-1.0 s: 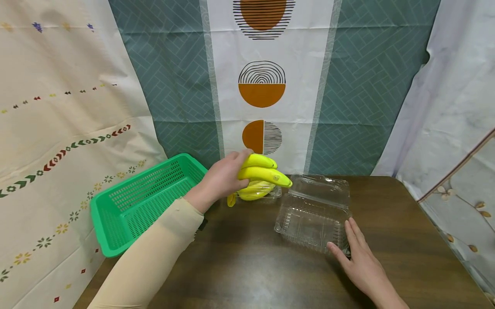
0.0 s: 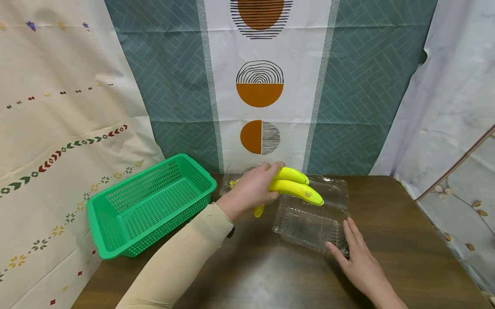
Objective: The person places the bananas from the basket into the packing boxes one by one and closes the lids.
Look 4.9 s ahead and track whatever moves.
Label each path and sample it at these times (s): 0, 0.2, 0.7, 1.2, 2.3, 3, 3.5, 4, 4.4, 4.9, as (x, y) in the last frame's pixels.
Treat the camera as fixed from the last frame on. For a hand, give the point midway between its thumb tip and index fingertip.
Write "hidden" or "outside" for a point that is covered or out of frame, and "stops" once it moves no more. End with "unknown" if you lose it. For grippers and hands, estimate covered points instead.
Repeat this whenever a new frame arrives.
bunch of yellow bananas: (288, 185) (294, 188) (305, 195) (312, 200) (313, 210) (315, 214) (317, 218) stops
clear plastic clamshell box: (311, 220) (311, 220) (311, 220) (311, 220) (311, 220) (311, 220) (313, 222) (317, 224) stops
left hand: (279, 179) (284, 183) (295, 189) (302, 195) (305, 204) (306, 208) (310, 212) (315, 215) (314, 214) (305, 201)
right hand: (334, 232) (334, 232) (334, 231) (335, 230) (336, 231) (336, 231) (338, 231) (342, 234) (345, 233) (347, 217)

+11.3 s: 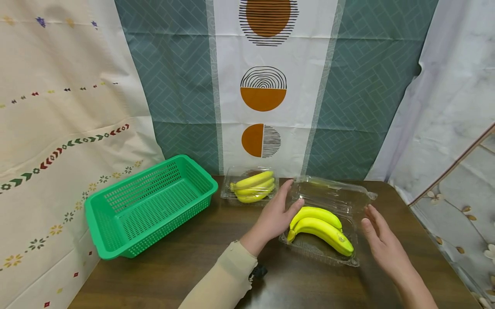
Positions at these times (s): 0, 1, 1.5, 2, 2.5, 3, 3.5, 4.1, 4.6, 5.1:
bunch of yellow bananas: (320, 225) (320, 224) (319, 220) (321, 216) (321, 212) stops
clear plastic clamshell box: (323, 226) (323, 226) (323, 223) (323, 219) (323, 216) stops
left hand: (296, 190) (293, 197) (293, 199) (294, 202) unknown
right hand: (365, 212) (368, 220) (367, 219) (362, 219) (356, 218) (353, 219) (353, 220) (355, 227) stops

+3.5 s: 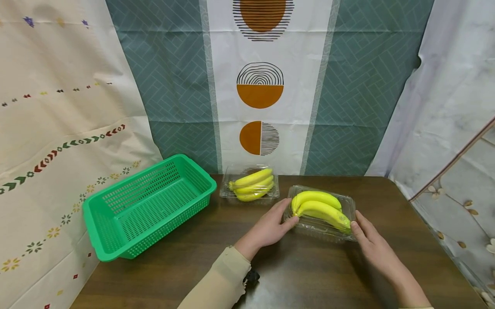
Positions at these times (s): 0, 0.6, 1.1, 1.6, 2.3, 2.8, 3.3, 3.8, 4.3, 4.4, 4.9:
right hand: (353, 217) (355, 224) (354, 225) (353, 225) (354, 232) (353, 236) stops

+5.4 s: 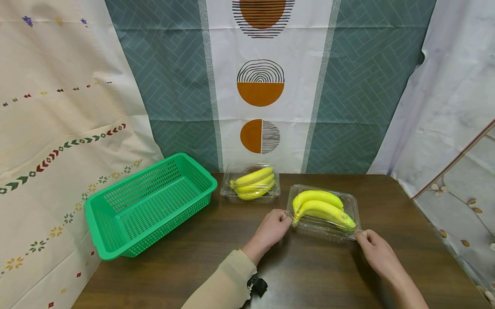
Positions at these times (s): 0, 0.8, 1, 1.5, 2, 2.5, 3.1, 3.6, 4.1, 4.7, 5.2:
bunch of yellow bananas: (321, 207) (321, 207) (321, 207) (321, 207) (321, 207) (321, 207) (320, 206) (320, 205) (320, 203) (320, 199) (318, 195)
clear plastic clamshell box: (323, 212) (322, 211) (322, 211) (322, 211) (322, 211) (322, 211) (322, 210) (321, 210) (322, 207) (321, 204) (320, 199)
left hand: (283, 225) (284, 221) (286, 214) (291, 212) (299, 217) (307, 225) (310, 232) (310, 231) (311, 229) (311, 224) (311, 220)
right hand: (357, 237) (359, 222) (359, 220) (347, 221) (342, 228) (339, 233) (338, 235) (338, 234) (338, 231) (337, 226) (336, 220)

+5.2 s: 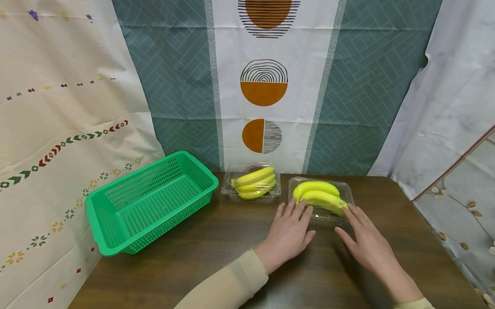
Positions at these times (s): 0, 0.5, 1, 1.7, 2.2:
bunch of yellow bananas: (319, 196) (318, 193) (316, 189) (314, 185) (313, 183)
clear plastic clamshell box: (321, 200) (319, 197) (318, 193) (316, 189) (315, 187)
left hand: (312, 220) (311, 216) (310, 211) (309, 207) unknown

